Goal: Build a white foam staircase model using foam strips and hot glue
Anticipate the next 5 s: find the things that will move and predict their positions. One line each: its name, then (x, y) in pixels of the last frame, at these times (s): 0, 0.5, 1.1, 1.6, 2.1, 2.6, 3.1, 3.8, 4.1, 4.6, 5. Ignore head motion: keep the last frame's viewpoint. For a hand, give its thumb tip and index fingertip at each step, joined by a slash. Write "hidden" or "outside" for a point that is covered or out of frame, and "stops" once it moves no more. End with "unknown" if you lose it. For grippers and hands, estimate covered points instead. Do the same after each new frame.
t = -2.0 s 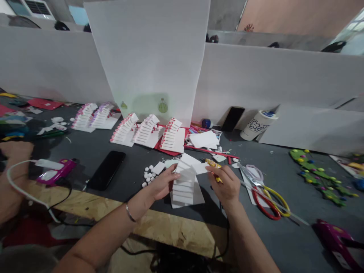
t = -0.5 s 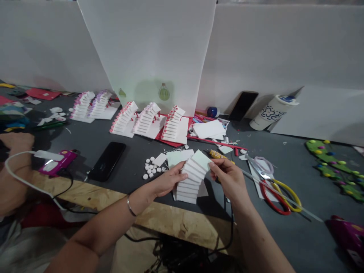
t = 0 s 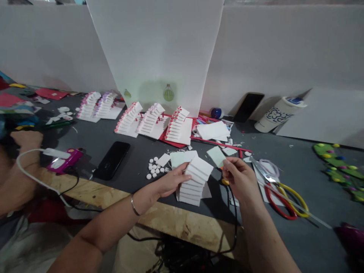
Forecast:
white foam staircase model: (194, 182) (194, 180) (194, 183) (194, 183) (187, 176) (186, 176) stops
small white foam step piece: (217, 157) (229, 153) (204, 160) (202, 162) (202, 148) stops
yellow hot glue gun: (225, 177) (225, 177) (225, 177) (225, 177) (225, 177) (231, 161) (247, 170) (211, 177) (208, 180) stops
left hand: (194, 179)/(197, 165) (193, 172)/(194, 166) (195, 176)/(198, 167) (195, 177)/(198, 168) (185, 165)/(185, 159) (182, 165)/(184, 159) (184, 168)/(186, 156) (186, 168)/(189, 157) stops
right hand: (225, 160)/(226, 163) (238, 157)/(241, 153) (214, 163)/(215, 166) (213, 163)/(214, 167) (231, 160)/(231, 165) (226, 166)/(230, 168) (222, 168)/(223, 173) (201, 181)/(201, 180) (199, 183)/(198, 180) stops

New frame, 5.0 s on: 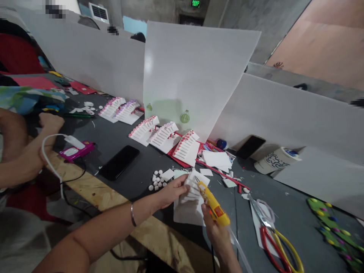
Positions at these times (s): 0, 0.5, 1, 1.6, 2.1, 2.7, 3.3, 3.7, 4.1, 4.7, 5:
white foam staircase model: (190, 198) (191, 197) (190, 196) (190, 194) (191, 197) (190, 197) (191, 194) (189, 192) (187, 193) (184, 187) (187, 192)
yellow hot glue gun: (213, 204) (216, 203) (220, 203) (233, 200) (226, 202) (218, 204) (226, 203) (253, 202) (248, 200) stops
left hand: (194, 189)/(197, 179) (193, 188)/(196, 177) (192, 186)/(195, 174) (190, 182)/(192, 170) (194, 190)/(197, 176) (194, 189)/(197, 178) (191, 184)/(194, 173) (186, 176)/(187, 166) (181, 172)/(183, 162) (181, 174)/(184, 165) (186, 180)/(189, 170)
right hand: (201, 205)/(198, 204) (202, 205)/(201, 210) (206, 203)/(206, 210) (218, 198)/(217, 214) unknown

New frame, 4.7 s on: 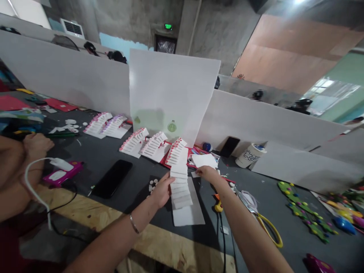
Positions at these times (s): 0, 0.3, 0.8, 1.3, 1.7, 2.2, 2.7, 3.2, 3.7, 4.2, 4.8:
white foam staircase model: (182, 193) (185, 196) (187, 199) (189, 200) (189, 200) (189, 200) (190, 201) stops
small white foam step piece: (196, 174) (198, 175) (210, 171) (210, 175) (209, 177) (208, 177) (203, 178) (200, 180) stops
left hand: (178, 180)/(178, 172) (183, 185)/(184, 176) (187, 189)/(188, 180) (188, 191)/(190, 182) (189, 191)/(190, 183) (189, 191)/(190, 183) (190, 193)/(192, 185) (192, 195)/(194, 187) stops
right hand: (201, 175)/(196, 175) (201, 179)/(199, 174) (214, 178)/(214, 172) (216, 183)/(216, 182) (214, 181)/(216, 177) (215, 183)/(216, 182) (208, 183)/(208, 181) (207, 182)/(206, 183) stops

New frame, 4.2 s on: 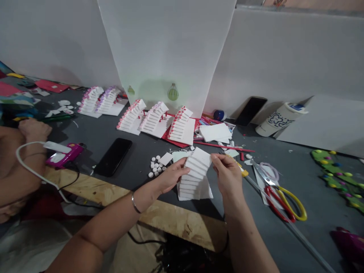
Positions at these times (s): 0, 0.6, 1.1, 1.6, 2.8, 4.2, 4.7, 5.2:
small white foam step piece: (202, 156) (202, 156) (203, 156) (199, 158) (197, 159) stops
right hand: (212, 156)/(212, 157) (212, 155)/(211, 158) (212, 156)/(211, 157) (209, 156)/(208, 159) (208, 157)/(206, 159) (203, 160)/(203, 161) stops

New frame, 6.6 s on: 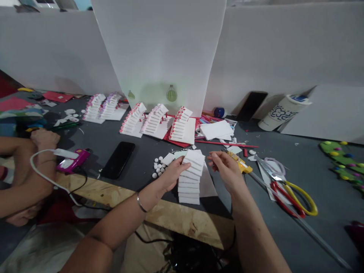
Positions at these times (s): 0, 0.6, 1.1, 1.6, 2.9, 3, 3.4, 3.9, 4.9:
white foam staircase model: (192, 178) (191, 175) (198, 173) (194, 178) (196, 181) stops
small white foam step piece: (195, 157) (191, 151) (206, 149) (199, 157) (200, 165) stops
left hand: (194, 165)/(195, 159) (186, 160)/(188, 153) (178, 154)/(176, 149) (181, 202)/(188, 200) (180, 205)/(186, 196) (179, 205)/(186, 197) (179, 204)/(185, 199) (179, 203)/(185, 196) (177, 201)/(185, 192)
right hand: (211, 154)/(208, 156) (196, 177)/(197, 178) (202, 174)/(205, 176) (195, 178)/(199, 179) (194, 178)/(198, 179) (195, 178)/(199, 179) (195, 178)/(199, 179) (195, 178)/(198, 178) (193, 177)/(195, 177)

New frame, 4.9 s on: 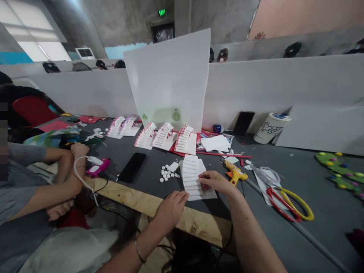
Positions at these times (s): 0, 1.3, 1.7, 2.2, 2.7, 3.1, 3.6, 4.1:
right hand: (196, 181)/(198, 181) (218, 188)/(215, 184) (241, 198)/(237, 198) (206, 197)/(206, 198) (205, 196)/(206, 193) (204, 196)/(205, 196) (203, 195)/(203, 195) (216, 190)/(213, 191)

